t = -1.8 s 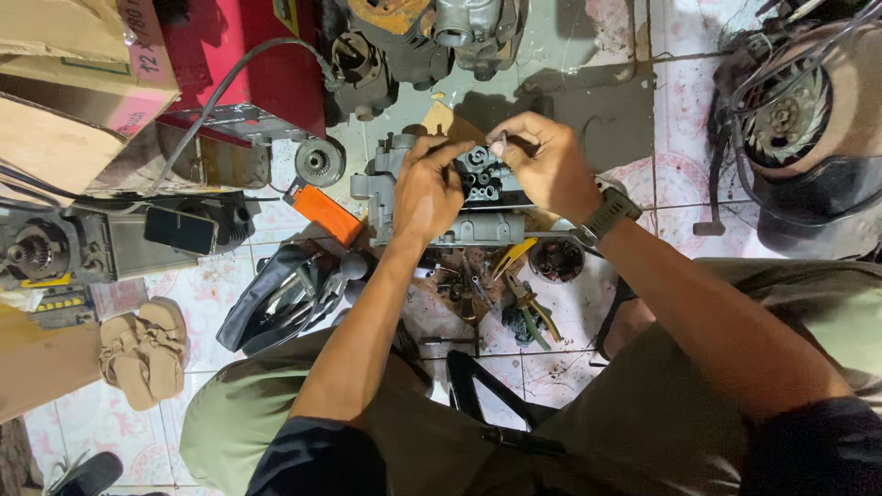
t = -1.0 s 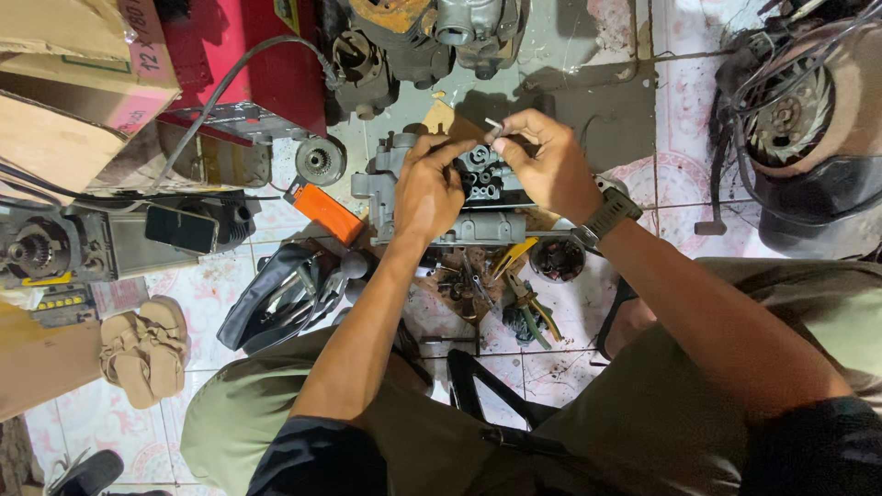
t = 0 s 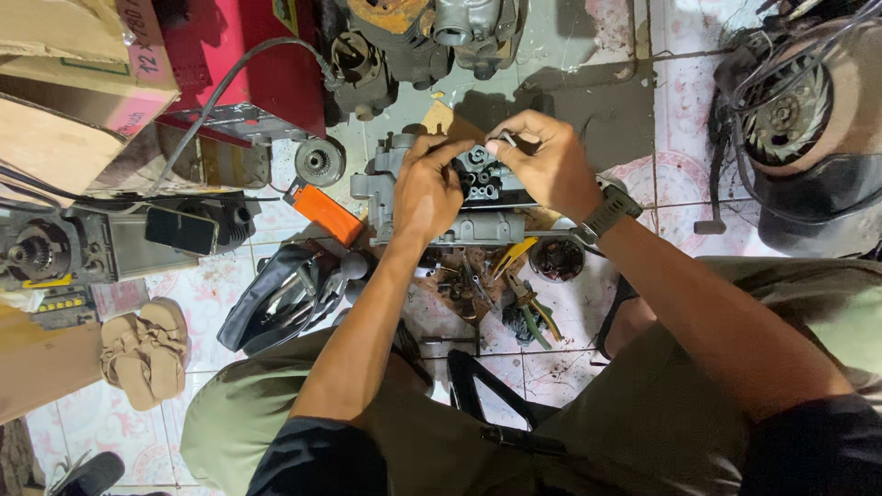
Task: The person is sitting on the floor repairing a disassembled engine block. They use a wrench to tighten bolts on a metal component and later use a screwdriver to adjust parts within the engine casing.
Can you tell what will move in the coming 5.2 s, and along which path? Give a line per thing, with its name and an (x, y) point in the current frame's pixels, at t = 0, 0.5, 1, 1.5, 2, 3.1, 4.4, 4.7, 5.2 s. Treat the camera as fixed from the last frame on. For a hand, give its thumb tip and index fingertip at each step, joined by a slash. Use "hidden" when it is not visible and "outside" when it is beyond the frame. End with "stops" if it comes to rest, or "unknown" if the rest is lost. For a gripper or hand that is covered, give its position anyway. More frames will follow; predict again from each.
small silver hex key: (506, 138) (507, 129) (498, 134) (507, 133) (507, 132) (546, 137) (495, 271) (481, 275) (484, 253)
left hand: (446, 174)/(473, 147) (445, 174)/(473, 146) (445, 171)/(473, 145) (445, 172)/(471, 147) (446, 172)/(473, 147) (486, 162)/(485, 135) (429, 311)/(424, 279) (434, 310)/(430, 288) (432, 307)/(427, 290)
right hand: (492, 143)/(490, 133) (491, 140)/(492, 126) (488, 144)/(493, 130) (493, 141)/(486, 131) (494, 136)/(488, 129) (536, 138)/(531, 124) (490, 287)/(485, 281) (477, 280)/(475, 273) (485, 254)/(483, 252)

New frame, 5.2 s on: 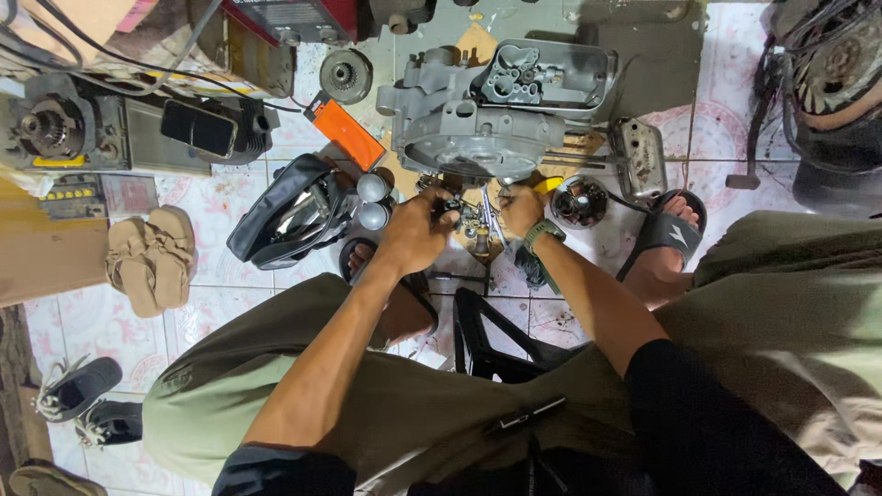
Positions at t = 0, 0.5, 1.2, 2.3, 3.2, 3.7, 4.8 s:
dark T-handle socket wrench: (478, 278) (478, 278) (478, 278) (478, 278) (458, 257) (506, 227) outside
left hand: (457, 215)/(451, 201) (459, 204)/(455, 195) (471, 205)/(466, 204) (455, 241)/(461, 235) (432, 243)/(436, 251) (495, 239)/(495, 230) outside
right hand: (504, 199)/(502, 198) (509, 201)/(513, 196) (489, 230)/(503, 229) (515, 221)/(508, 214) (468, 263)/(470, 258) (520, 279)/(513, 230) outside

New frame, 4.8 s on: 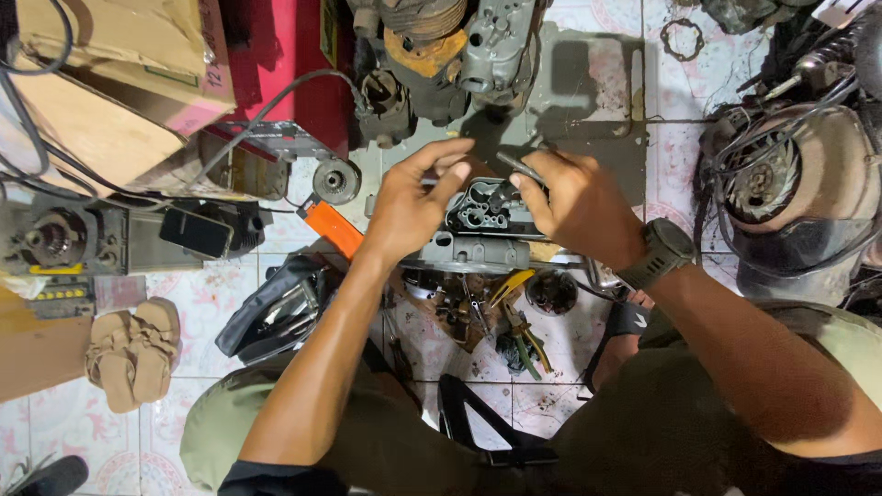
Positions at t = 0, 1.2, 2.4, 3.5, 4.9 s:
dark T-handle socket wrench: (517, 172) (537, 171) (571, 197) (524, 177) (502, 168)
left hand: (462, 170)/(472, 147) (509, 209)/(519, 180) (521, 267)/(528, 235) (479, 167)/(493, 142) (463, 209)/(470, 193)
right hand: (515, 176)/(520, 173) (535, 178)/(538, 172) (584, 193)/(591, 218) (526, 175)/(530, 181) (503, 170)/(510, 180)

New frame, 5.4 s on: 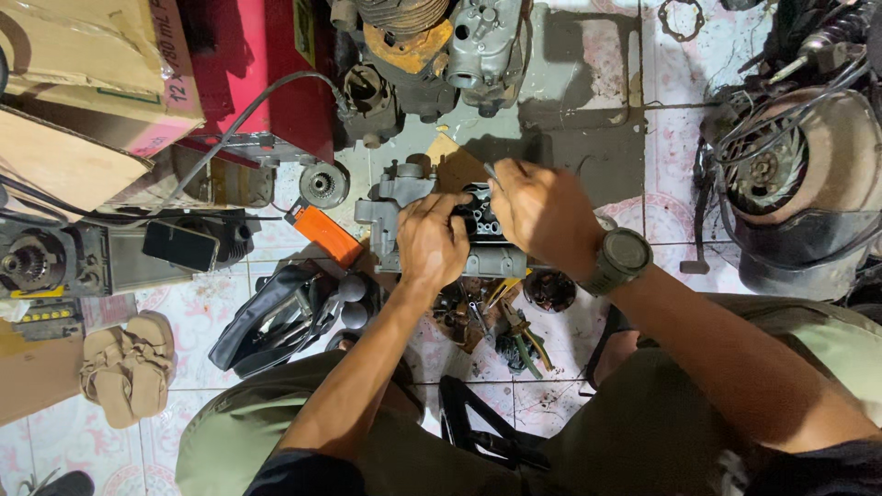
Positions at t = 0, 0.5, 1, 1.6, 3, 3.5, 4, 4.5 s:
dark T-handle socket wrench: (489, 178) (502, 197) (509, 197) (508, 194) (502, 196) (512, 183) (497, 177) (465, 165)
left hand: (454, 218)/(470, 203) (487, 222)/(491, 202) (489, 222)/(495, 205) (488, 224)/(496, 205) (480, 220)/(488, 204) (475, 220)/(496, 200) (476, 210)/(482, 189) (465, 204)/(470, 181)
right hand: (490, 186)/(503, 195) (509, 212)/(493, 187) (512, 217)/(507, 191) (506, 209)/(499, 199) (505, 213)/(499, 197) (520, 195)/(509, 179) (507, 199)/(502, 169) (491, 215)/(499, 206)

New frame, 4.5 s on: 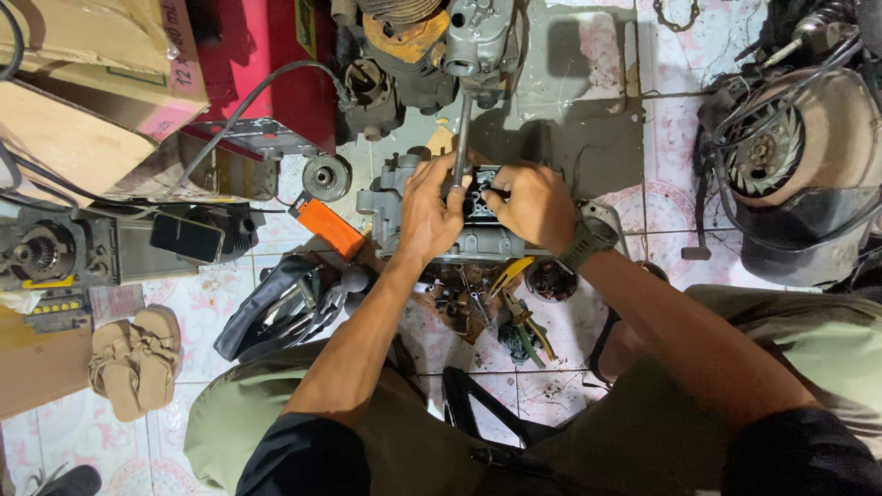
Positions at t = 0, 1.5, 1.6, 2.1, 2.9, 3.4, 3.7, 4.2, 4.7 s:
dark T-handle socket wrench: (462, 143) (462, 139) (460, 139) (440, 141) (426, 247) (476, 241) (489, 212) (469, 171) (454, 176)
left hand: (463, 183)/(467, 160) (462, 174)/(471, 155) (461, 174)/(470, 155) (459, 189)/(467, 168) (427, 306)/(434, 280) (453, 290)/(472, 266) (449, 250)/(484, 224) (431, 192)/(455, 183) (432, 187)/(446, 172)
right hand: (489, 196)/(497, 188) (492, 192)/(496, 186) (492, 194)/(493, 189) (491, 215)/(490, 222) (479, 309)/(478, 291) (511, 271)/(517, 260) (495, 241)/(492, 190) (488, 184)/(474, 173) (470, 186)/(460, 173)

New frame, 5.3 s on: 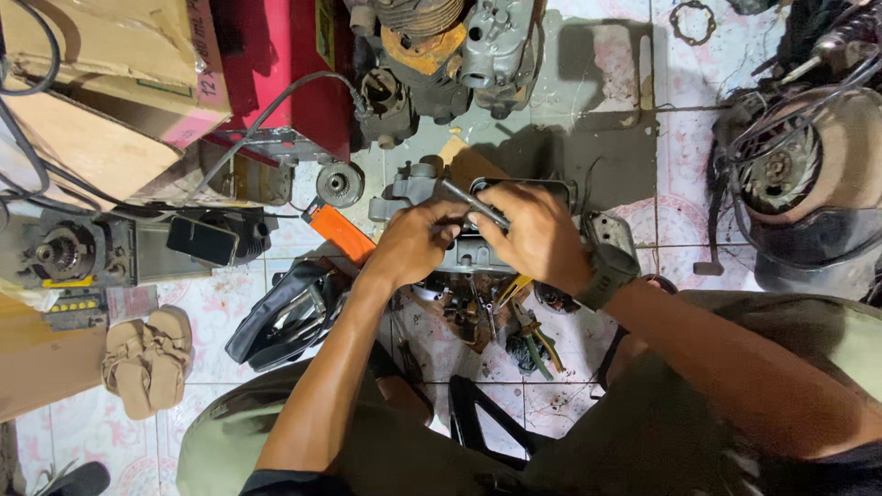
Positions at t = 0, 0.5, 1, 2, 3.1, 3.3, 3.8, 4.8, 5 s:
dark T-handle socket wrench: (473, 207) (463, 214) (468, 210) (462, 210) (458, 208) (454, 206) (442, 207) stops
left hand: (453, 230)/(466, 217) (458, 235)/(467, 222) (460, 232)/(467, 221) (460, 232)/(467, 222) (466, 231)/(467, 221) (468, 229)/(468, 224) (463, 234)/(459, 238) (460, 234)/(464, 234) (459, 234)/(462, 228)
right hand: (478, 217)/(475, 206) (465, 231)/(475, 216) (470, 225)/(483, 214) (473, 223)/(480, 220) (464, 220)/(472, 213) (462, 219)/(474, 213) (440, 208)/(459, 210) (450, 210)/(471, 213) (451, 212)/(472, 209)

